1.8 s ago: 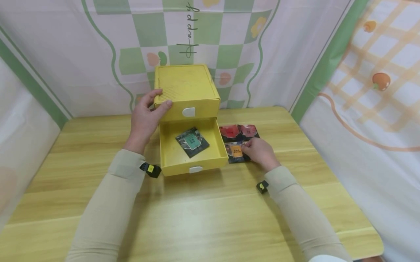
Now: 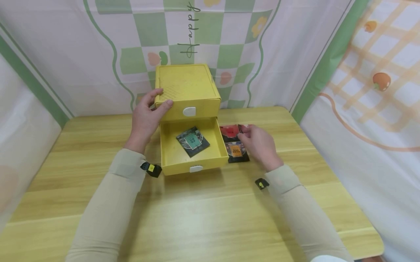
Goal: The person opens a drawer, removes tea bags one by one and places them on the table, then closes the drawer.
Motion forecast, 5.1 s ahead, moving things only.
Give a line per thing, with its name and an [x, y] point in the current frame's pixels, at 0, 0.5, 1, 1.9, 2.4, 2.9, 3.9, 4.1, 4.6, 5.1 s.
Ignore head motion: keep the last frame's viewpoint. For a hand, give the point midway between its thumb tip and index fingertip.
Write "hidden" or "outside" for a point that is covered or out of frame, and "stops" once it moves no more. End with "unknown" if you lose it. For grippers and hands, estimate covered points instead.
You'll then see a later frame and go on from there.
black tea bag with green label: [193, 141] [193, 141] [193, 141] [190, 140] [190, 140] [190, 139] [199, 132] [208, 128] [225, 121] [244, 123]
right hand: [250, 133] [233, 127] [214, 126] [203, 140] [202, 141] [202, 139] [215, 129] [223, 125] [242, 122] [259, 125]

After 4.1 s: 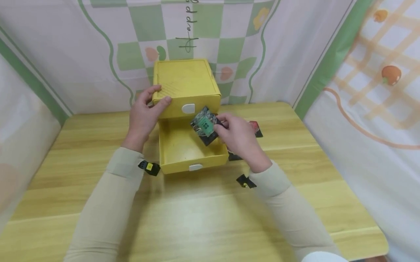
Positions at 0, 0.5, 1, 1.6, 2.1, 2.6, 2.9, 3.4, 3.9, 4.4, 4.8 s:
black tea bag with green label: [207, 126] [225, 118] [244, 121] [256, 128] [260, 138] [258, 145] [257, 147] stops
right hand: [223, 122] [243, 119] [261, 122] [273, 130] [277, 140] [276, 147] [278, 147] [278, 148] [278, 148] [278, 142] [255, 132]

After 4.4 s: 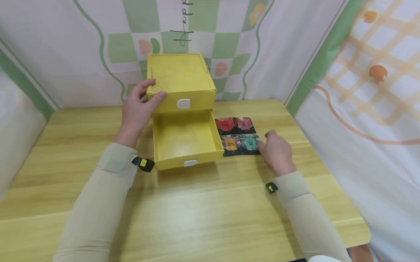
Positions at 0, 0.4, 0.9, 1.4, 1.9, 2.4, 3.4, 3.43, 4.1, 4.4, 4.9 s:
yellow drawer with white tab: [187, 140] [187, 140] [187, 140] [187, 141] [187, 141] [185, 136] [181, 129] [181, 129] [180, 127] [179, 124] [178, 120]
right hand: [271, 139] [250, 128] [209, 153] [198, 162] [198, 159] [194, 149] [194, 132] [194, 132] [194, 123] [193, 120] [192, 116]

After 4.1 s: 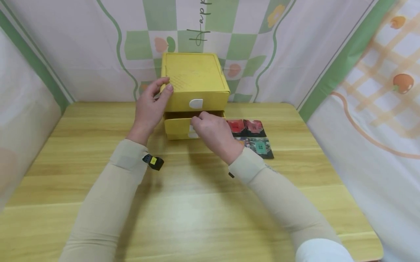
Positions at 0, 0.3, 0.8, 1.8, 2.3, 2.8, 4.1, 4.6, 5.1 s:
yellow drawer with white tab: [188, 138] [188, 138] [188, 138] [188, 138] [189, 133] [189, 135] [191, 142] [192, 146] [193, 149]
right hand: [205, 123] [205, 120] [204, 116] [204, 127] [203, 132] [203, 133] [204, 148] [203, 156] [203, 164]

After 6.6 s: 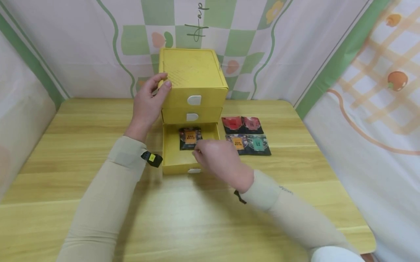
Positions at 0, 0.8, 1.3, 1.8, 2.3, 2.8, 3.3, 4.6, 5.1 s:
black tea bag with orange label: [190, 138] [189, 138] [188, 136] [189, 136] [188, 137] [188, 140] [195, 142] [248, 162] [247, 169]
right hand: [206, 153] [203, 142] [199, 145] [201, 145] [205, 143] [203, 145] [211, 145] [264, 165] [262, 173]

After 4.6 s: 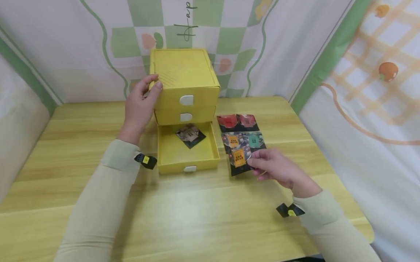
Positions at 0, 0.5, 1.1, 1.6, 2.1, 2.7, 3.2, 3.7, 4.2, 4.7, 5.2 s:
right hand: [257, 162] [257, 170] [258, 168] [258, 167] [260, 166] [262, 155] [249, 135] [219, 126] [206, 136] [199, 137] [198, 140]

